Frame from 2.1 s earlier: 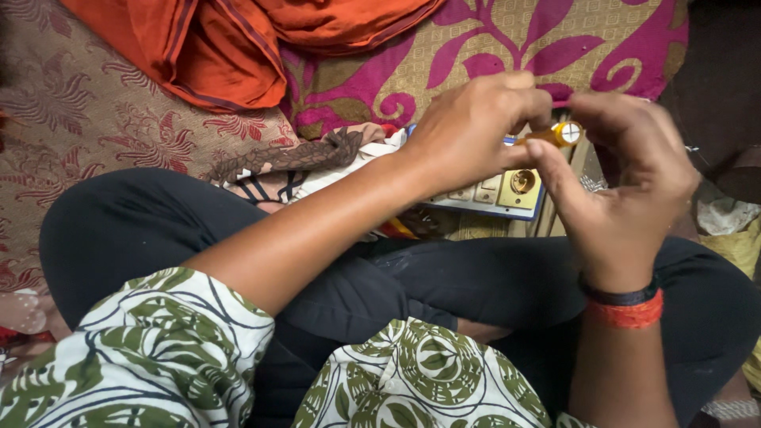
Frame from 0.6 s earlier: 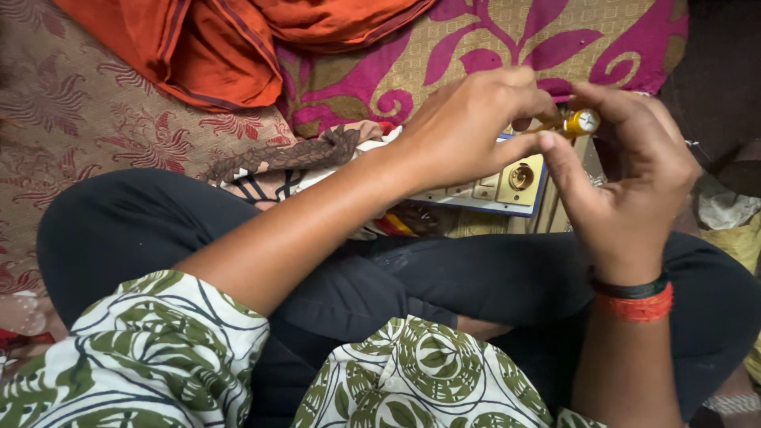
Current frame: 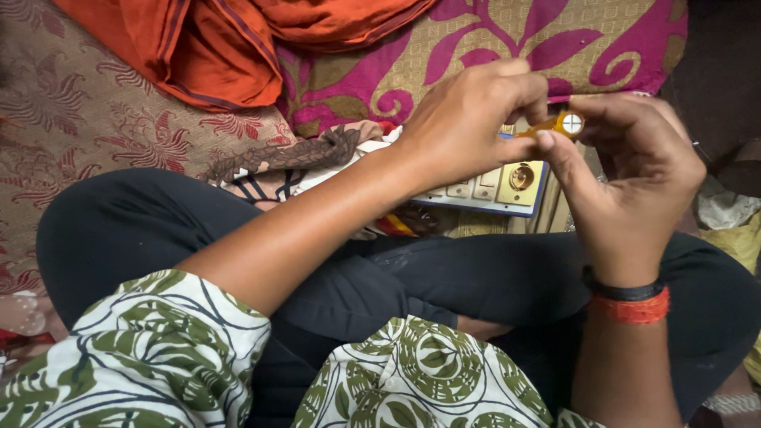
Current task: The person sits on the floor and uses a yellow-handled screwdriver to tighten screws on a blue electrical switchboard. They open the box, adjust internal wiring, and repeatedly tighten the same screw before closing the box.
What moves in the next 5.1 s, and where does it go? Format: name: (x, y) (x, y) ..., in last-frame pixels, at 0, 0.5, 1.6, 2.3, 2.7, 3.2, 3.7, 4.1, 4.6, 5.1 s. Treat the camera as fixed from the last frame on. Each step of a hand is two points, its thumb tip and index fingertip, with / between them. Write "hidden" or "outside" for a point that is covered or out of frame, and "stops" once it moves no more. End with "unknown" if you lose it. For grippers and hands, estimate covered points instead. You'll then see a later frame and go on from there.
left hand: (545, 143)/(529, 115) (544, 144)/(535, 118) (537, 151)/(541, 120) (543, 155)/(541, 119) (552, 153)/(553, 120) (549, 152)/(544, 117) (542, 147)/(530, 117) (548, 137)/(557, 103) (551, 142)/(552, 106) (552, 145)/(557, 115)
right hand: (545, 128)/(577, 97) (548, 134)/(603, 79) (548, 136)/(596, 91) (543, 148)/(601, 91) (548, 141)/(601, 86) (546, 141)/(610, 82) (541, 143)/(601, 92) (565, 131)/(614, 90) (560, 128)/(616, 83) (564, 126)/(619, 83)

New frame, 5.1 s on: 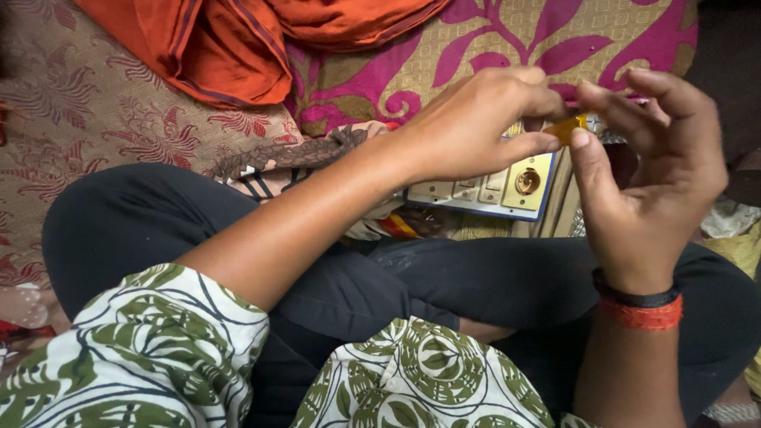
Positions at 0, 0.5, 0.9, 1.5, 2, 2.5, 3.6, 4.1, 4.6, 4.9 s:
left hand: (561, 148)/(566, 118) (562, 150)/(561, 114) (562, 148)/(560, 114) (560, 147)/(566, 102) (561, 164)/(566, 107) (562, 150)/(558, 117) (555, 148)/(548, 119) (557, 155)/(544, 123) (561, 150)/(543, 121) (566, 156)/(555, 126)
right hand: (574, 129)/(631, 87) (569, 136)/(630, 86) (576, 131)/(628, 92) (578, 131)/(628, 88) (574, 133)/(627, 91) (570, 131)/(623, 95) (560, 142)/(625, 95) (558, 140)/(618, 86) (567, 139)/(632, 79) (573, 138)/(625, 93)

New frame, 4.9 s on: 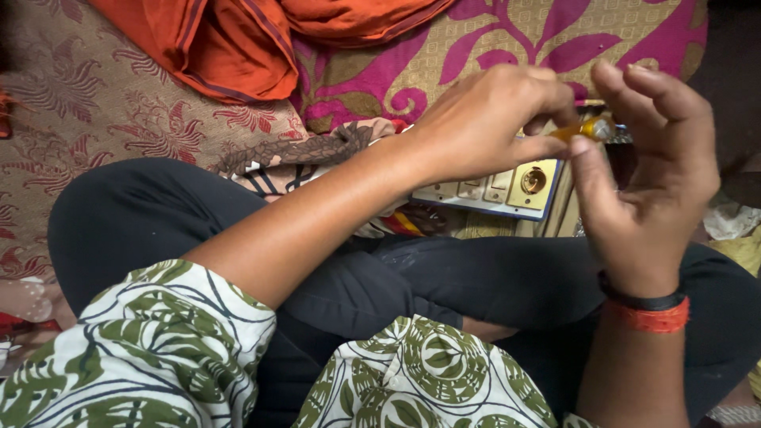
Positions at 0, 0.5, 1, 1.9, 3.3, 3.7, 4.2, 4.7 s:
left hand: (573, 154)/(562, 124) (560, 147)/(567, 114) (555, 146)/(592, 105) (546, 144)/(573, 101) (556, 142)/(609, 64) (564, 156)/(615, 62) (564, 162)/(587, 118) (552, 156)/(591, 97)
right hand: (581, 136)/(635, 90) (565, 132)/(604, 118) (569, 135)/(611, 117) (588, 141)/(612, 120) (553, 167)/(611, 151) (564, 145)/(615, 124) (575, 142)/(615, 120) (573, 142)/(613, 119)

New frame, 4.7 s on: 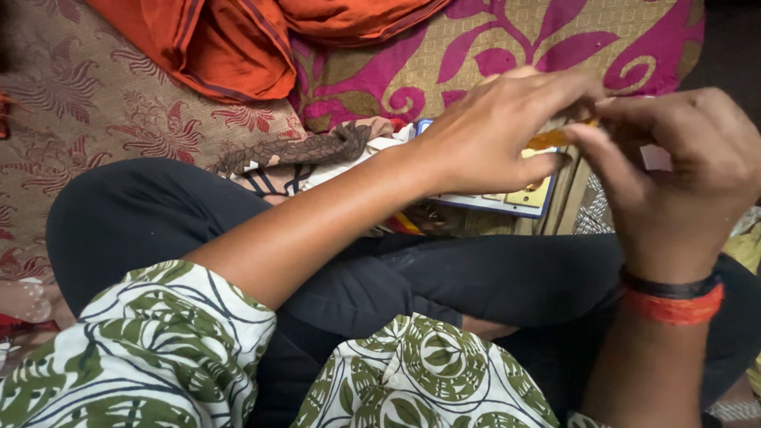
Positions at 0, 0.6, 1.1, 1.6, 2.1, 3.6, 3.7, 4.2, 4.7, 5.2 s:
yellow-handled screwdriver: (555, 138) (558, 136) (562, 131) (563, 128) (579, 135) (566, 136) (561, 141) (559, 138) (559, 136) (568, 129)
left hand: (553, 156)/(592, 97) (568, 157)/(597, 88) (553, 148)/(599, 80) (578, 137)/(621, 42) (571, 154)/(580, 125) (557, 163)/(589, 120) (562, 164)/(580, 118) (560, 153)/(585, 107) (556, 155)/(599, 105) (565, 141)/(602, 89)
right hand: (574, 142)/(614, 119) (590, 133)/(615, 109) (574, 144)/(614, 126) (590, 139)/(599, 119) (580, 146)/(607, 116) (582, 136)/(633, 129) (571, 140)/(621, 135) (582, 136)/(621, 113) (577, 146)/(614, 127) (587, 138)/(611, 103)

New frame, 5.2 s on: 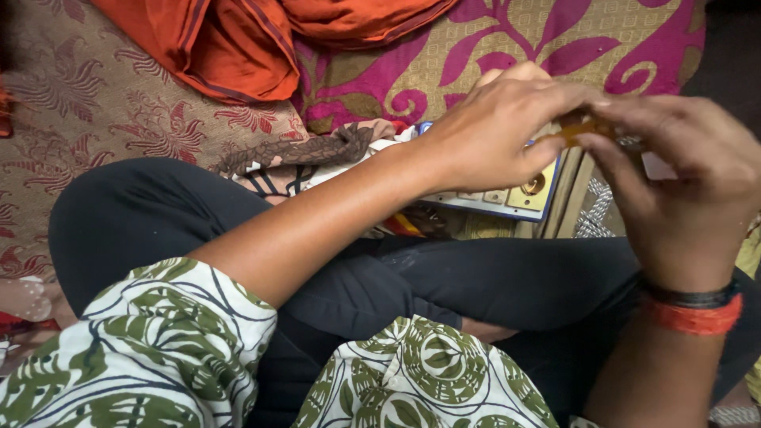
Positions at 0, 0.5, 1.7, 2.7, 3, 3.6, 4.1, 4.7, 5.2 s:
yellow-handled screwdriver: (570, 133) (568, 132) (567, 141) (567, 136) (569, 134) (695, 182) (659, 173) hidden hidden
blue switchboard box: (490, 174) (490, 174) (490, 174) (490, 174) (490, 174) (489, 174) (538, 89) (534, 95) (534, 70)
cream switch faceplate: (490, 170) (490, 170) (490, 170) (490, 170) (490, 170) (488, 173) (526, 130) (488, 122) (485, 72)
left hand: (566, 144)/(603, 93) (565, 151)/(580, 120) (539, 148)/(601, 99) (573, 161)/(578, 120) (574, 147)/(591, 120) (445, 223)/(480, 122) (460, 135)/(534, 72) (486, 93)/(544, 81) (495, 91)/(477, 54)
right hand: (587, 142)/(611, 107) (588, 135)/(597, 112) (592, 137)/(631, 129) (572, 147)/(612, 129) (585, 133)/(613, 115) outside (743, 122)/(721, 135) (585, 150)/(525, 116) (572, 134)/(523, 111)

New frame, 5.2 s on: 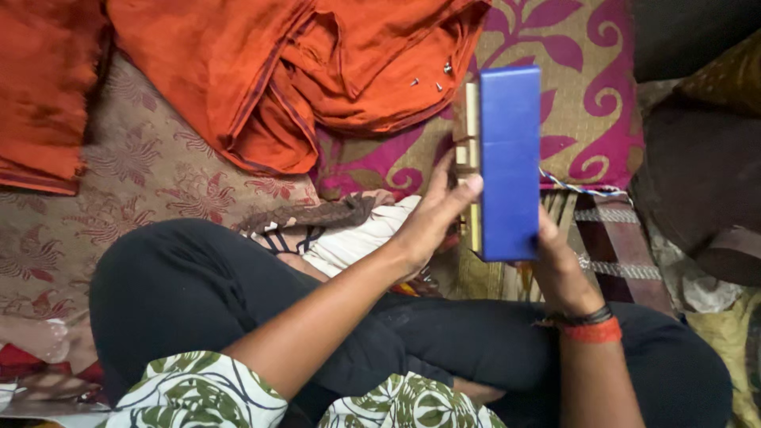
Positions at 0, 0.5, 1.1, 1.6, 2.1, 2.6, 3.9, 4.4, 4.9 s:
yellow-handled screwdriver: hidden hidden hidden (530, 277) (526, 268) (530, 281) (572, 213) (489, 295) (399, 142)
blue switchboard box: (509, 164) (534, 178) (544, 180) (525, 165) (518, 156) (515, 178) (506, 180) (506, 180) (521, 180)
cream switch faceplate: (468, 164) (483, 175) (484, 178) (446, 162) (439, 154) (438, 168) (427, 187) (429, 165) (429, 165)
left hand: (476, 182)/(462, 146) (492, 193)/(465, 154) (482, 193)/(466, 156) (448, 150)/(464, 142) (424, 128)/(462, 143) (424, 143)/(450, 152) (409, 141)/(401, 116) (474, 270)/(489, 233) (421, 141)/(423, 124)
right hand: (543, 217)/(503, 192) (535, 238)/(515, 208) (551, 234)/(523, 227) (547, 219)/(523, 204) (568, 193)/(522, 196) (524, 209)/(524, 194) (550, 195)/(554, 194) (446, 294)/(463, 261) (472, 205)/(486, 167)

